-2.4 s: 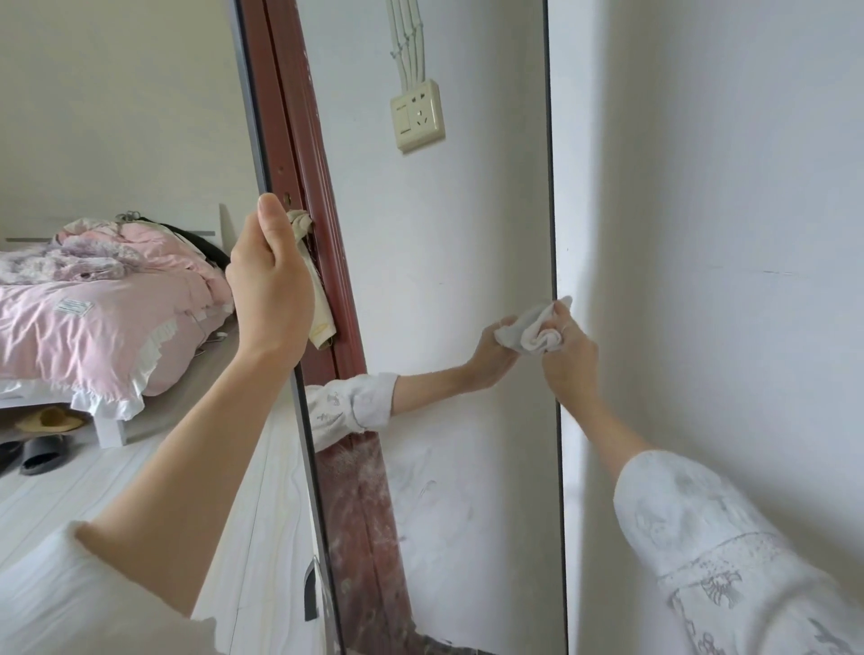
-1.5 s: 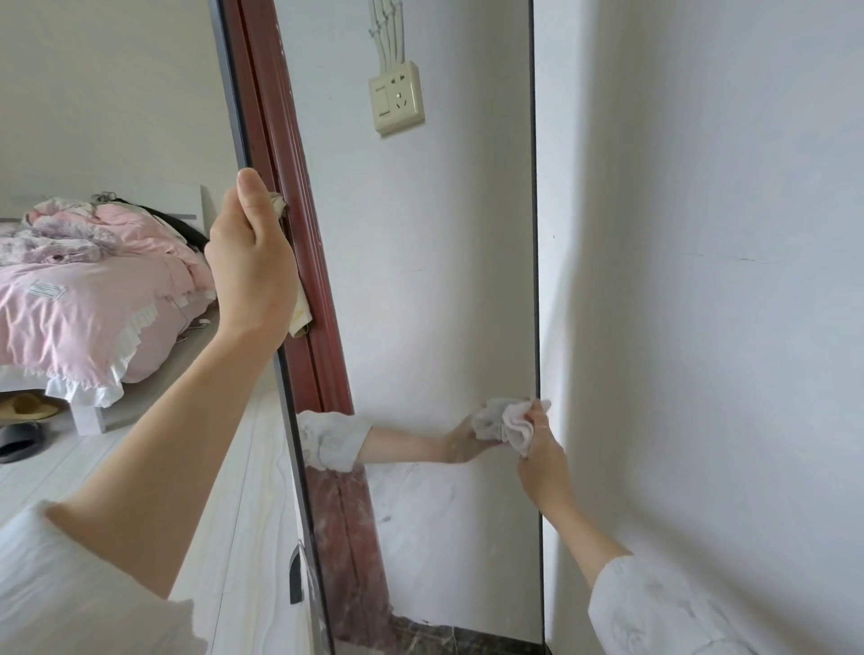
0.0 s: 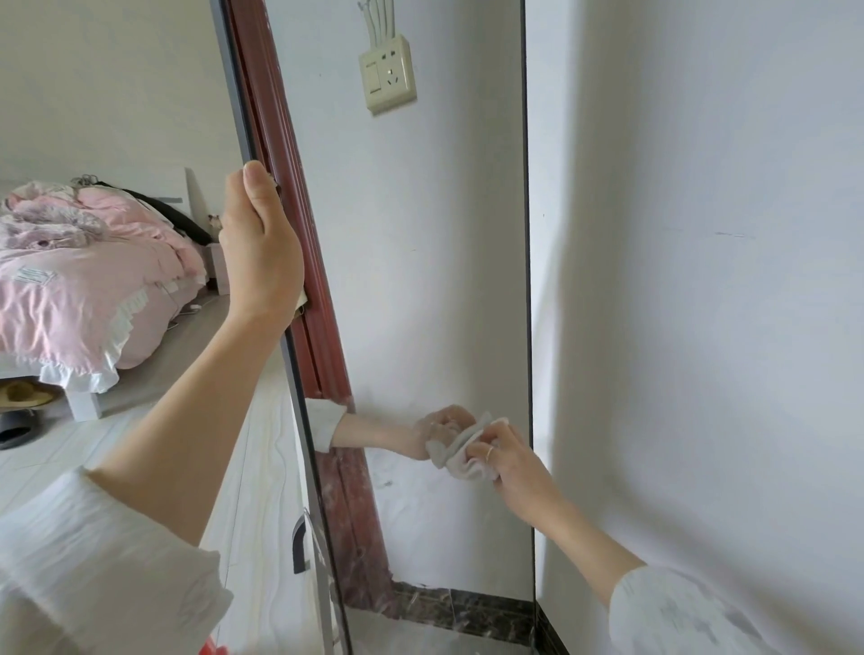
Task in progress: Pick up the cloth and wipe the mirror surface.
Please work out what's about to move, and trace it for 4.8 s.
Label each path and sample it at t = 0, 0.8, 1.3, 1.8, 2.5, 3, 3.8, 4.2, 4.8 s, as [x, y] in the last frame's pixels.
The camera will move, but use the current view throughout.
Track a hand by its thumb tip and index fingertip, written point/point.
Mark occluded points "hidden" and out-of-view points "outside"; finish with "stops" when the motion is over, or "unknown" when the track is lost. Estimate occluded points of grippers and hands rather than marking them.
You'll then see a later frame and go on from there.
white cloth: [471, 451] [455, 452] [423, 386] [448, 380] [427, 388] [359, 506] [322, 447] [364, 460] [337, 528]
left hand: [250, 170]/[279, 206] [248, 185]/[280, 208] [262, 243]/[283, 260] [269, 246]/[296, 230] [274, 243]/[299, 255] [265, 242]/[287, 258] [274, 242]/[307, 249] [277, 245]/[305, 275] [278, 244]/[312, 246]
right hand: [502, 469]/[474, 460] [467, 450]/[454, 448] [434, 395]/[418, 379] [446, 391]/[440, 375] [414, 400]/[416, 390] [384, 491]/[368, 487] [346, 451]/[328, 442] [387, 464]/[379, 449] [348, 531]/[337, 515]

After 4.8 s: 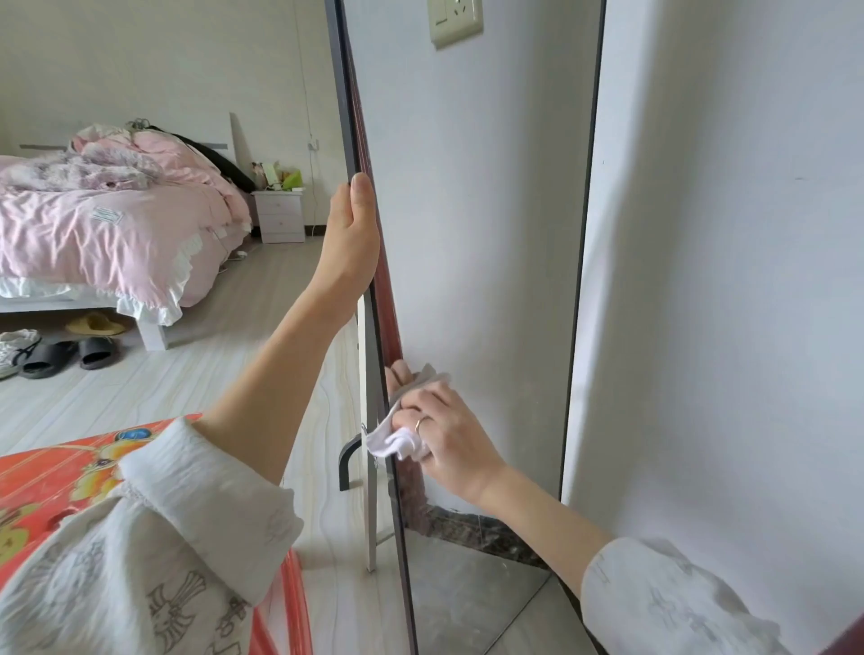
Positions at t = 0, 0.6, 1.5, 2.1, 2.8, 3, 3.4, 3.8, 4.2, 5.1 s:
white cloth: [398, 436] [446, 336] [444, 370] [494, 369] [515, 394] [523, 331] [513, 443] [538, 333] [539, 427] [548, 443]
left hand: [361, 177]/[389, 181] [366, 265]/[373, 275] [370, 272]/[387, 301] [369, 276]/[390, 299] [371, 288]/[395, 307] [368, 288]/[392, 308] [365, 288]/[387, 312] [364, 291]/[388, 310] [364, 291]/[392, 304] [360, 293]/[383, 322]
right hand: [407, 440]/[399, 425] [456, 341]/[444, 326] [446, 375]/[442, 367] [500, 372]/[489, 358] [515, 399]/[512, 387] [530, 345]/[519, 329] [525, 453]/[514, 445] [550, 352]/[540, 332] [549, 439]/[537, 433] [555, 454]/[548, 447]

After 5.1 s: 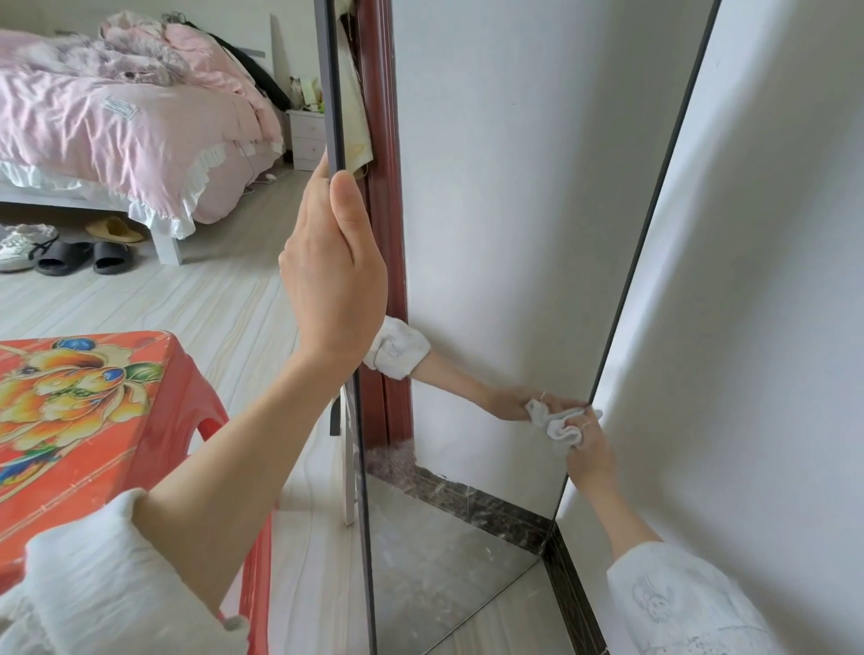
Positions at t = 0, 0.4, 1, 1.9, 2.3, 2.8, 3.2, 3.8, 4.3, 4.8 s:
white cloth: [566, 427] [614, 356] [552, 467] [546, 441] [523, 405] [603, 415] [598, 362] [573, 416] [551, 374] [551, 416]
left hand: [328, 182]/[356, 230] [330, 181]/[356, 228] [328, 182]/[359, 223] [326, 182]/[353, 213] [326, 180]/[345, 203] [327, 177]/[343, 203] [325, 180]/[345, 203] [321, 176]/[332, 196] [325, 179]/[332, 195] [345, 269]/[368, 298]
right hand: [572, 441]/[565, 431] [616, 372]/[614, 355] [557, 479]/[546, 463] [556, 458]/[550, 444] [524, 424]/[515, 405] [604, 432]/[594, 409] [588, 370]/[596, 356] [561, 417]/[569, 406] [537, 379]/[538, 365] [540, 416]/[549, 409]

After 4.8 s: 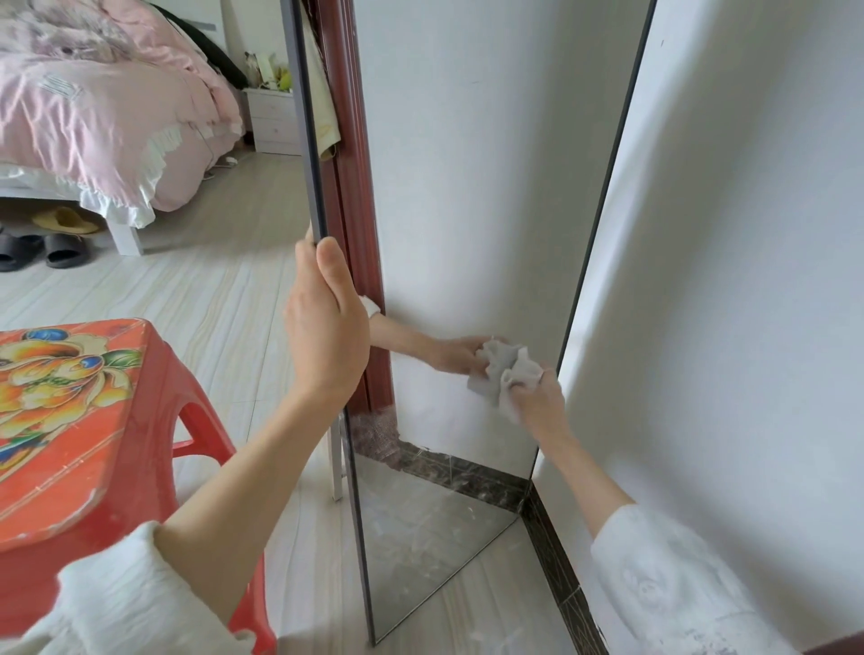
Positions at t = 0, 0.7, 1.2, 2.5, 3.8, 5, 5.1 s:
white cloth: [520, 380] [454, 456] [541, 368] [478, 468] [439, 500] [449, 529] [449, 531]
left hand: [320, 244]/[343, 272] [330, 283]/[346, 322] [332, 307]/[353, 332] [335, 328]/[345, 350] [414, 525]/[422, 506] [441, 546]/[422, 478] [438, 544]/[426, 493]
right hand: [510, 380]/[518, 374] [455, 473]/[440, 462] [541, 384]/[543, 365] [473, 463]/[478, 448] [447, 477]/[421, 500] [470, 500]/[465, 491] [462, 496]/[461, 485]

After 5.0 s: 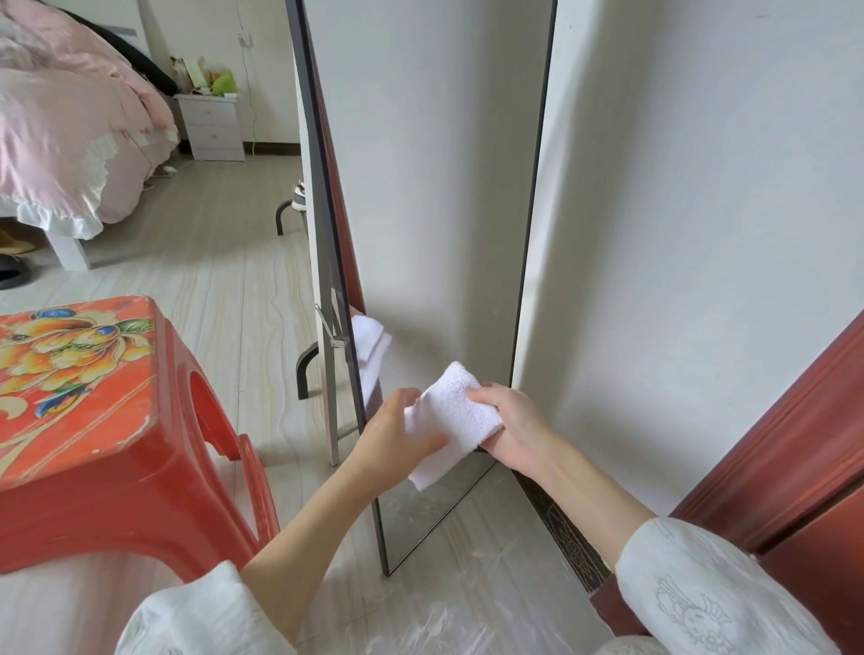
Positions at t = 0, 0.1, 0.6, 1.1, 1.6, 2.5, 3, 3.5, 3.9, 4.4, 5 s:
white cloth: [450, 420] [450, 421] [432, 425] [456, 409] [517, 348] [511, 275] [495, 300] [421, 398] [433, 300] [406, 369] [382, 415]
left hand: [446, 429]/[422, 388] [443, 429]/[427, 398] [421, 416]/[430, 408] [444, 397]/[419, 403] [356, 322]/[330, 309] [351, 307]/[353, 316] [349, 310]/[350, 318] [351, 306]/[355, 317] [348, 306]/[355, 325] [345, 307]/[355, 334] [347, 305]/[356, 340]
right hand: [463, 397]/[458, 391] [456, 394]/[454, 386] [425, 429]/[425, 398] [452, 405]/[446, 401] [518, 332]/[527, 335] [516, 279]/[521, 267] [498, 303]/[500, 291] [433, 410]/[417, 407] [442, 310]/[436, 292] [421, 372]/[411, 364] [395, 406]/[372, 415]

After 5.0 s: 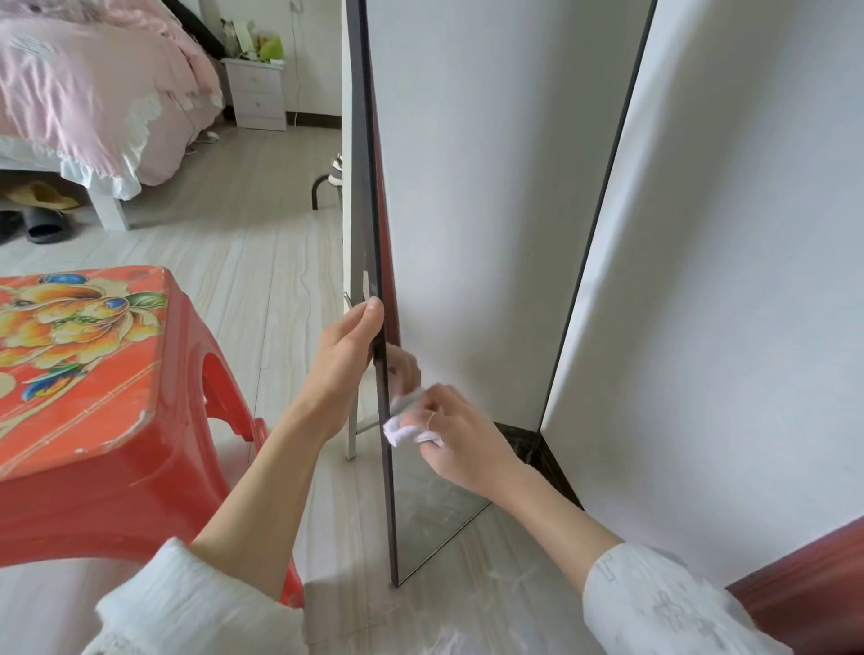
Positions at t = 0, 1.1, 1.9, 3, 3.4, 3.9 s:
white cloth: [409, 429] [413, 478] [412, 453] [452, 489] [495, 370] [482, 463]
left hand: [380, 299]/[387, 344] [376, 324]/[364, 361] [383, 372]/[377, 411] [386, 400]/[393, 426] [384, 399]/[388, 418] [385, 401]/[386, 421]
right hand: [424, 420]/[397, 429] [432, 473]/[411, 472] [424, 462]/[406, 457] [468, 488]/[451, 480] [502, 389]/[491, 381] [493, 472]/[483, 457]

